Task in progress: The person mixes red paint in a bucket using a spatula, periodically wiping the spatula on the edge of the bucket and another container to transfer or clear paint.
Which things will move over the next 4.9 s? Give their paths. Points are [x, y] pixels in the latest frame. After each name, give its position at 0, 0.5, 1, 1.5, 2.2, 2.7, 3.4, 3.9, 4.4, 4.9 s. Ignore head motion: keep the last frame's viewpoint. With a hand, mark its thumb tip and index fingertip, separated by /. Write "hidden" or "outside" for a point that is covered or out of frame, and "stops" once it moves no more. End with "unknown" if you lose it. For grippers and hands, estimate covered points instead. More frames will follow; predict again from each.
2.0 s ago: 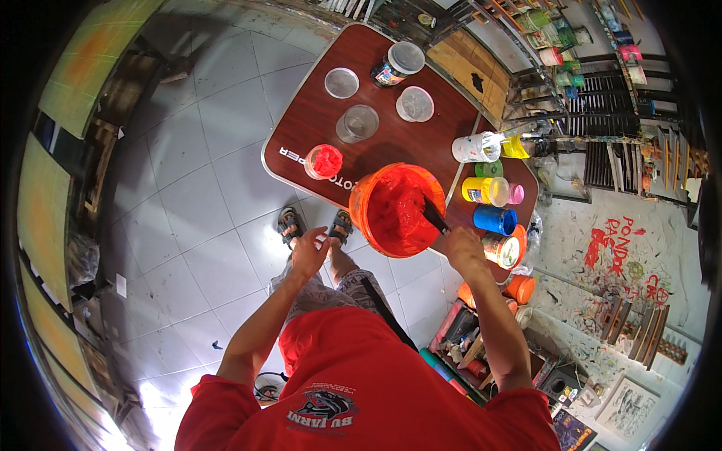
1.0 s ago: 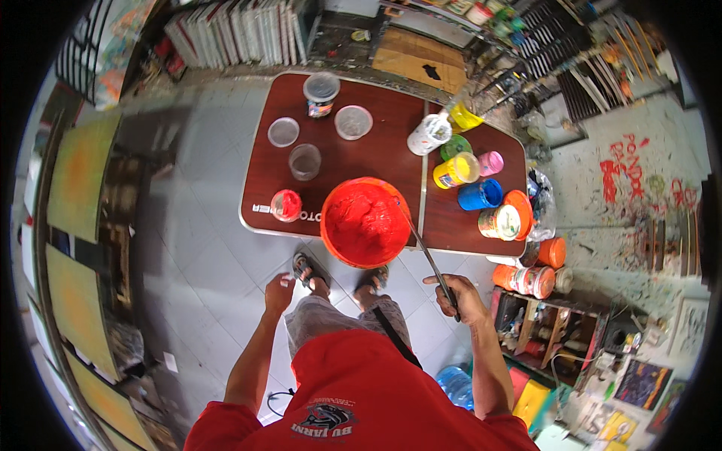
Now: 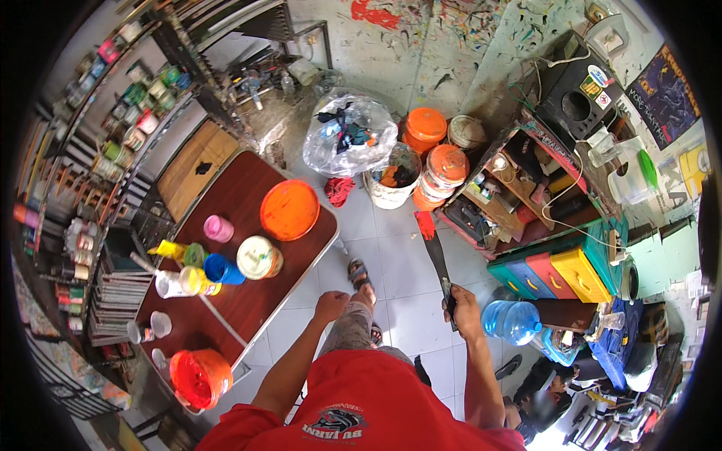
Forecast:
long metal spatula: [438, 265] [432, 203] [428, 189] [421, 190] [419, 190] [420, 188] [420, 185] [428, 172] [416, 150] [353, 187]
orange rag: [389, 177] [389, 177] [395, 195] [397, 183] [400, 187] [405, 182] [403, 187] [390, 184] hidden hidden
left hand: [348, 295]/[346, 298] [393, 194]/[390, 197] [392, 191]/[383, 192] [396, 190]/[394, 191] [399, 190]/[399, 197] [408, 185]/[408, 192] [403, 187]/[403, 195] [386, 183]/[385, 188] [352, 183]/[378, 174] [351, 355]/[345, 358]
right hand: [455, 286]/[441, 293] [442, 218]/[438, 220] [438, 197]/[435, 197] [432, 198]/[432, 198] [431, 196]/[432, 199] [431, 194]/[430, 196] [432, 189]/[432, 192] [439, 178]/[439, 182] [434, 160]/[435, 169] [371, 209]/[374, 210]

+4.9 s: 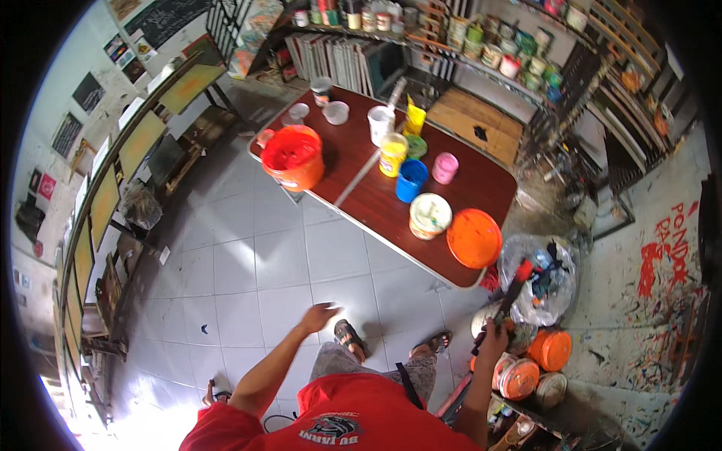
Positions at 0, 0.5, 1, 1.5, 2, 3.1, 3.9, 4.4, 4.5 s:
long metal spatula: [509, 299] [440, 195] [345, 128] [297, 138] [310, 146] [326, 161] [320, 165] [327, 173] [327, 175]
left hand: [339, 312]/[332, 305] [263, 303]/[255, 302] [288, 245]/[265, 227] [298, 182]/[282, 160] [302, 194]/[285, 170] [307, 197]/[287, 176] [306, 199]/[288, 176] [276, 188]/[256, 175] [275, 178]/[253, 166]
right hand: [490, 319]/[489, 321] [439, 242]/[437, 233] [366, 140]/[373, 134] [302, 126]/[308, 128] [316, 135]/[322, 138] [331, 153]/[345, 151] [327, 157]/[342, 158] [341, 173]/[352, 178] [339, 177]/[350, 183]

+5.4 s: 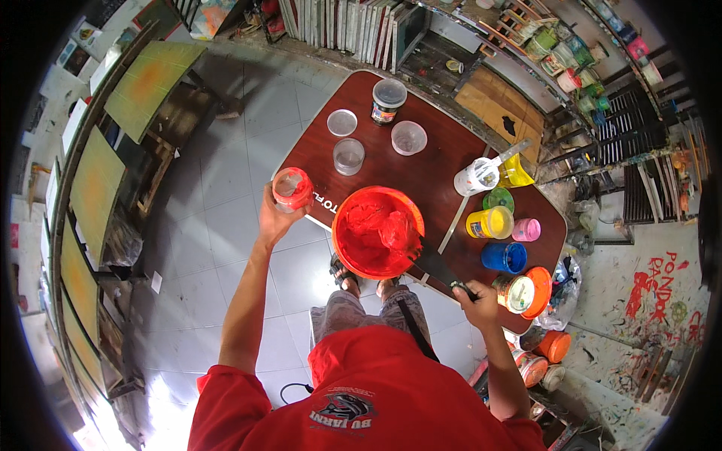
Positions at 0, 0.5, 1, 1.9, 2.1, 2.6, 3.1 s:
long metal spatula: [431, 262] [451, 252] [443, 254] [431, 241] [426, 238] [413, 262] [421, 266]
clear plastic cup of red paint: [291, 189] [341, 212] [376, 226] [364, 220] [360, 215] [360, 220] [358, 223]
left hand: [308, 205]/[285, 180] [340, 231]/[325, 187] [373, 250]/[358, 200] [371, 240]/[363, 195] [367, 236]/[354, 190] [363, 235]/[351, 195] [361, 239]/[349, 199]
right hand: [453, 291]/[460, 295] [477, 283]/[485, 282] [474, 285]/[491, 281] [481, 274]/[469, 242] [478, 278]/[464, 246] [475, 295]/[460, 270] [479, 295]/[471, 270]

